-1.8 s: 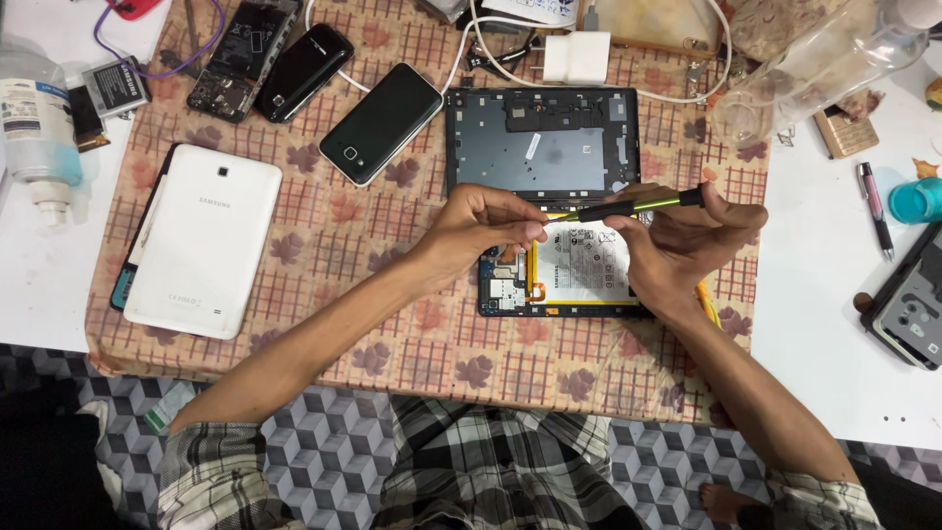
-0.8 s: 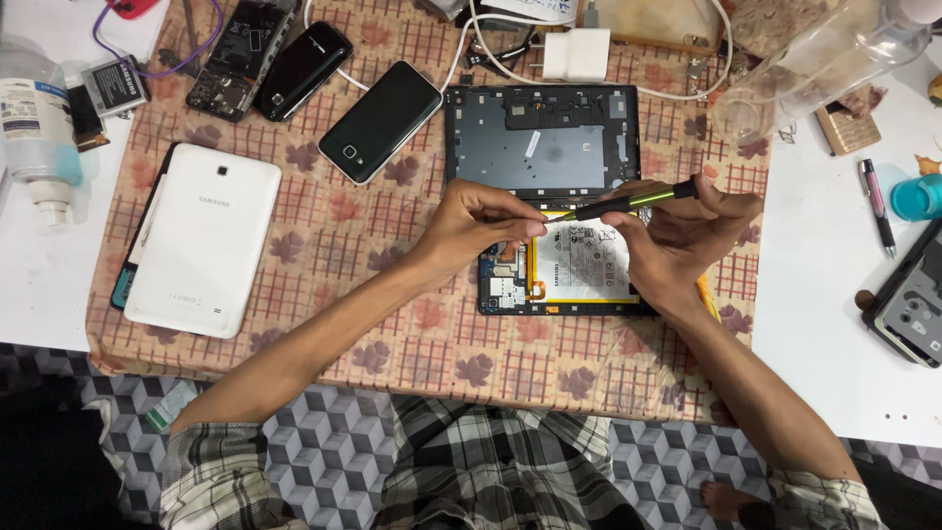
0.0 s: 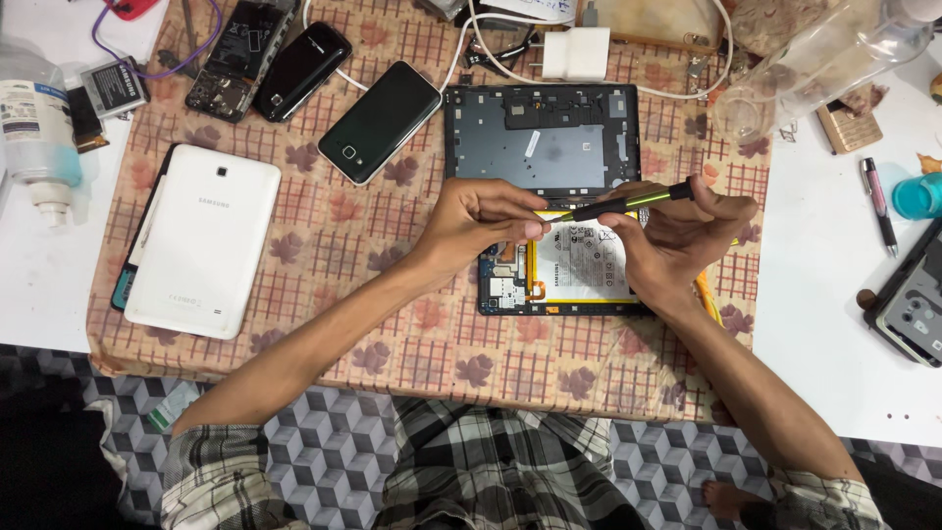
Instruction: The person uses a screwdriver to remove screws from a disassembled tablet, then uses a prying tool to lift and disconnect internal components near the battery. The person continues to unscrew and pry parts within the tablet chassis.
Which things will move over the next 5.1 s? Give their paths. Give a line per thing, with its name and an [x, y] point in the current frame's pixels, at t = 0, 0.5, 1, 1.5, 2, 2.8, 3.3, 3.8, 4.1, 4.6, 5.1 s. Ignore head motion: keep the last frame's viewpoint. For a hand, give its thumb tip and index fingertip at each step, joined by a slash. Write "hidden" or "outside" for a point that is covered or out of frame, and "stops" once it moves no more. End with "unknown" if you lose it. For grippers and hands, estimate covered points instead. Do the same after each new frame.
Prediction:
black and green precision screwdriver: [620, 205] [624, 198] [580, 226] [574, 226] [573, 226] [568, 240] [564, 244] [571, 240] [571, 239] [608, 211] [615, 213]
left hand: [536, 231]/[542, 210] [524, 193]/[541, 192] [514, 199]/[519, 195] [517, 199]/[521, 197] [518, 201]/[522, 200] [513, 197]/[514, 195] [499, 278]/[519, 192] [462, 298]/[522, 194] [464, 294]/[520, 196] [510, 294]/[521, 269] [518, 265]/[529, 264]
right hand: [610, 215]/[690, 191] [615, 207]/[697, 186] [575, 239]/[615, 194] [571, 237]/[612, 195] [569, 240]/[609, 197] [567, 256]/[608, 209] [554, 260]/[587, 211] [566, 253]/[620, 213] [566, 255]/[615, 220] [604, 222]/[670, 178] [606, 227]/[670, 180]

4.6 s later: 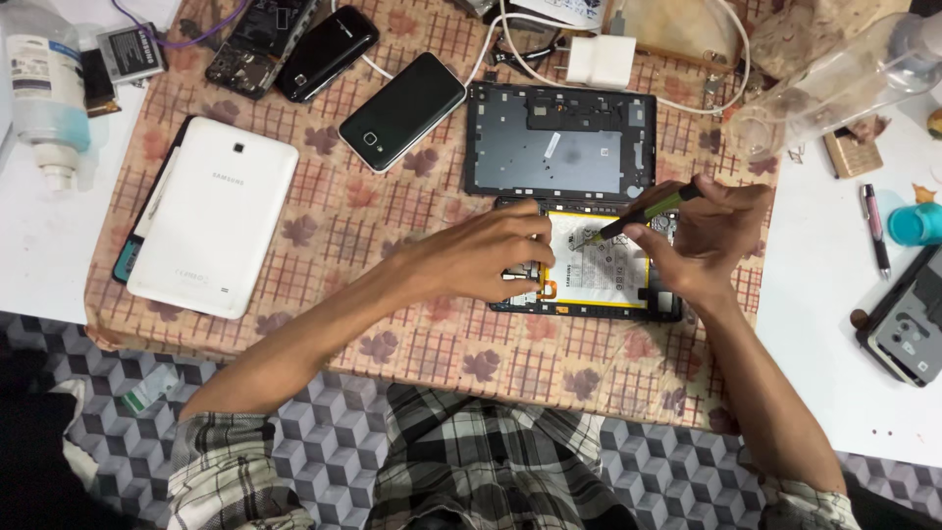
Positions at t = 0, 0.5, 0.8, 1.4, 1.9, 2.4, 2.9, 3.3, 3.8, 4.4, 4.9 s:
left hand: [530, 290]/[542, 267] [542, 261]/[552, 261] [512, 210]/[527, 208] [504, 204]/[528, 194] [494, 168]/[515, 147] [519, 186]/[533, 162] [511, 168]/[523, 142] [510, 162]/[520, 146] [530, 265]/[547, 257] [532, 272]/[546, 269] [540, 266]/[533, 266]

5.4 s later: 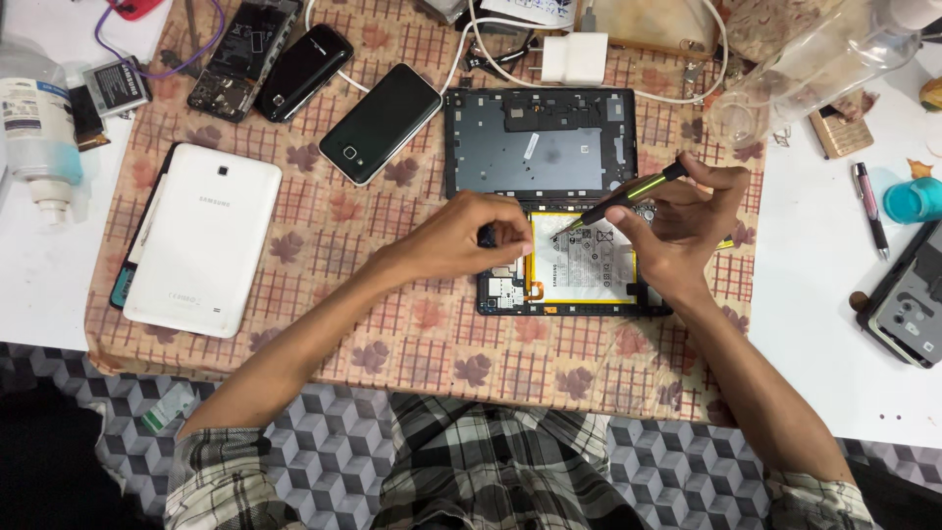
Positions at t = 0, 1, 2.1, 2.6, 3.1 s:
black and green precision screwdriver: [621, 197] [623, 204] [614, 215] stops
left hand: [527, 253]/[526, 247] [522, 244]/[524, 225] stops
right hand: [615, 207]/[685, 174] [616, 212]/[688, 175] [609, 225]/[685, 198] stops

